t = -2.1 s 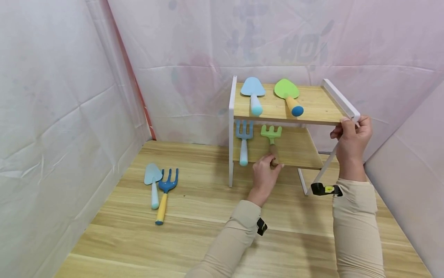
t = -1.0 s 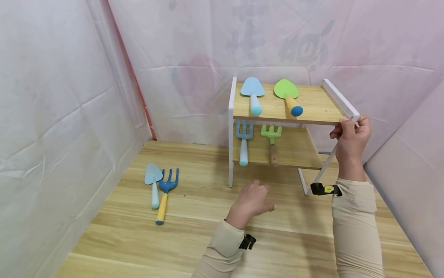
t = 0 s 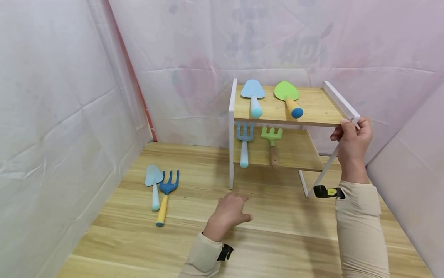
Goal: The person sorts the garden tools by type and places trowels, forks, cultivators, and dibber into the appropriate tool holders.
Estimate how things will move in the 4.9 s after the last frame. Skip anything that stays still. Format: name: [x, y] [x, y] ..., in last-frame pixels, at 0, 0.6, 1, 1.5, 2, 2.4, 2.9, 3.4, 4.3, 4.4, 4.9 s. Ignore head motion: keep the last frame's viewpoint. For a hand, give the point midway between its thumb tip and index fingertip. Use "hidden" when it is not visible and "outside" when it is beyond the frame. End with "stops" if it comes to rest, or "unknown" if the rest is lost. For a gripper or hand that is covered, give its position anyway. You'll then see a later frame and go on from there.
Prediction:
left hand: [256, 210] [240, 213] [228, 209] [217, 206] [202, 208] [189, 210] [175, 209] [165, 208] [165, 213] [164, 211] [159, 202]

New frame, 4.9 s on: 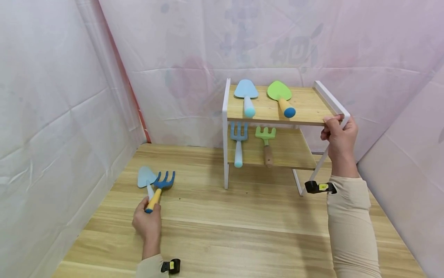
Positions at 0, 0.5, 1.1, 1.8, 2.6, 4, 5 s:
dark blue garden fork with yellow handle: [159, 191] [160, 190] [160, 189] [166, 187] [178, 182] [202, 184] [220, 185]
left hand: [153, 203] [156, 203] [156, 200] [162, 202] [176, 202] [196, 209] [215, 210]

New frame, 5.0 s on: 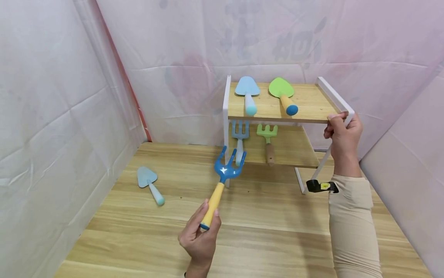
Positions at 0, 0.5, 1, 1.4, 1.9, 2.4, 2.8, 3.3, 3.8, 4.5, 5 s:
dark blue garden fork with yellow handle: [221, 185] [228, 182] [236, 175] [249, 173] [256, 164] [267, 153] [273, 147] [283, 148] [286, 149] [289, 149] [292, 150]
left hand: [216, 211] [223, 206] [233, 196] [246, 192] [254, 180] [265, 163] [274, 153] [285, 154] [290, 153] [296, 155] [305, 165]

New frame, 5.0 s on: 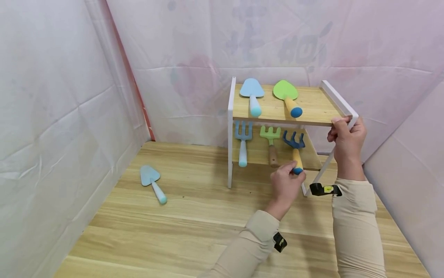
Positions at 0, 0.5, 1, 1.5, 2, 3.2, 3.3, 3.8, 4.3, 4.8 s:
left hand: [308, 167] [314, 169] [315, 168] [313, 171] [309, 187] [275, 216] [272, 216] [243, 210] [215, 201] [197, 195]

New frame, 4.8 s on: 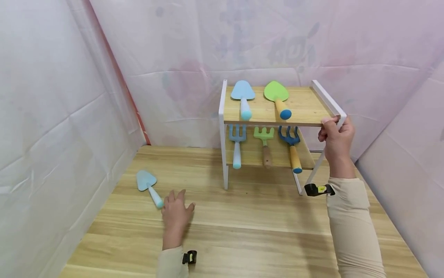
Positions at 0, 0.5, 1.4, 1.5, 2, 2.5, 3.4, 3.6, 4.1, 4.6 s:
pale blue trowel with teal-tipped handle: [150, 188] [150, 187] [150, 188] [150, 188] [150, 188] [147, 189] [152, 183] [152, 177] [157, 166] [162, 163]
left hand: [192, 198] [165, 192] [154, 198] [155, 199] [155, 202] [149, 198] [150, 192] [150, 188] [154, 179] [158, 176]

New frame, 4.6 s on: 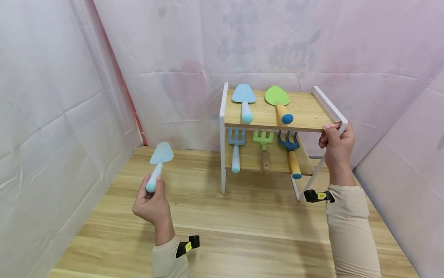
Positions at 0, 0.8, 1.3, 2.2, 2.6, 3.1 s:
pale blue trowel with teal-tipped handle: [160, 164] [171, 154] [184, 148] [201, 129] [219, 120] [239, 113]
left hand: [155, 177] [166, 171] [179, 165] [197, 149] [216, 135] [239, 126]

